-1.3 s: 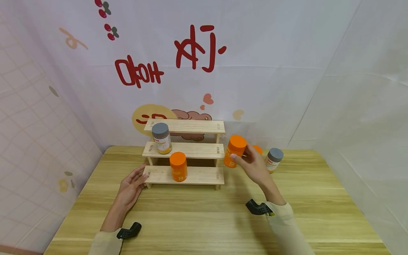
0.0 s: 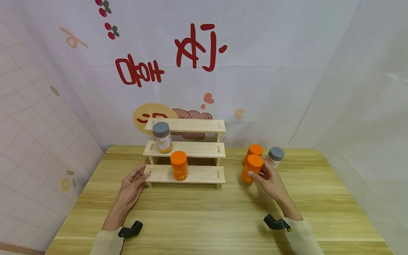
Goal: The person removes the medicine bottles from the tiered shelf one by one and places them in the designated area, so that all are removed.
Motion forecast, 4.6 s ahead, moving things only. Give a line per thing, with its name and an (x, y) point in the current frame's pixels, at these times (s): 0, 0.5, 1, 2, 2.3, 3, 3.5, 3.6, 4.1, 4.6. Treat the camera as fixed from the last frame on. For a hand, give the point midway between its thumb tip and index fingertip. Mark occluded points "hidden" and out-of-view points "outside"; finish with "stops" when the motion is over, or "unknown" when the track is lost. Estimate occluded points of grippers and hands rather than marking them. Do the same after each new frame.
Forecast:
orange medicine bottle: (252, 169) (257, 173) stops
right hand: (252, 166) (256, 172) (257, 173) (259, 164) (257, 161) (239, 156) (226, 154) (224, 153) (213, 150) (205, 145)

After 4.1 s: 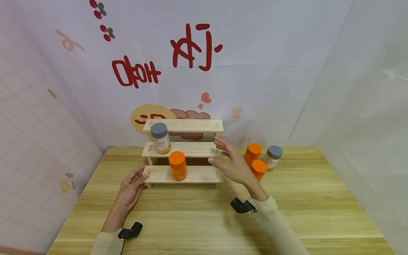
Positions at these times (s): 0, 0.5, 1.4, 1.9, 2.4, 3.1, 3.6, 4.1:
gray-capped white medicine bottle: (161, 138) (161, 138) (161, 138) (161, 138) (161, 138) (161, 138) (166, 136) (177, 135)
right hand: (211, 149) (203, 145) (183, 138) (173, 137) (164, 134) (156, 134) (162, 132) (173, 132)

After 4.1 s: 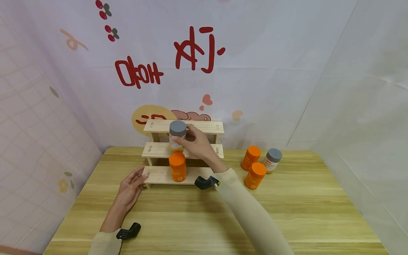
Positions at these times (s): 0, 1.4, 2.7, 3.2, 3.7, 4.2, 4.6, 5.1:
gray-capped white medicine bottle: (177, 136) (217, 142) (266, 146) (279, 154) (279, 165) (279, 174) (278, 178) (278, 177)
right hand: (174, 133) (216, 138) (268, 144) (282, 151) (282, 162) (282, 171) stops

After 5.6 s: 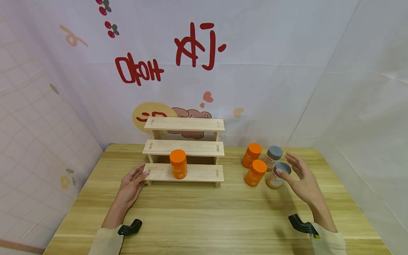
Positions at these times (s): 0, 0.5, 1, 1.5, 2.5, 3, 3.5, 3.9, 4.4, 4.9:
orange medicine bottle: (178, 164) (178, 164) (178, 164) (178, 164) (178, 164) (178, 164) (178, 164) (178, 164) (185, 167) (193, 171)
right hand: (284, 162) (275, 157) (258, 156) (238, 158) (204, 162) (190, 163) (176, 164) (174, 165) (180, 167) (188, 173)

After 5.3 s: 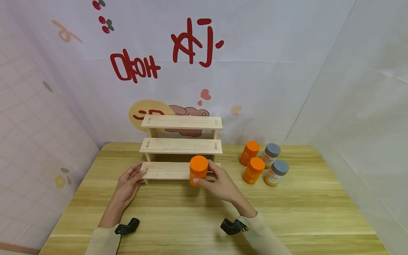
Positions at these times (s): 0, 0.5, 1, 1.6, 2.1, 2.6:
orange medicine bottle: (198, 171) (213, 174) (226, 179) (241, 187) (250, 190) (257, 191)
right hand: (194, 174) (209, 176) (224, 181) (239, 188) (249, 192) (255, 193)

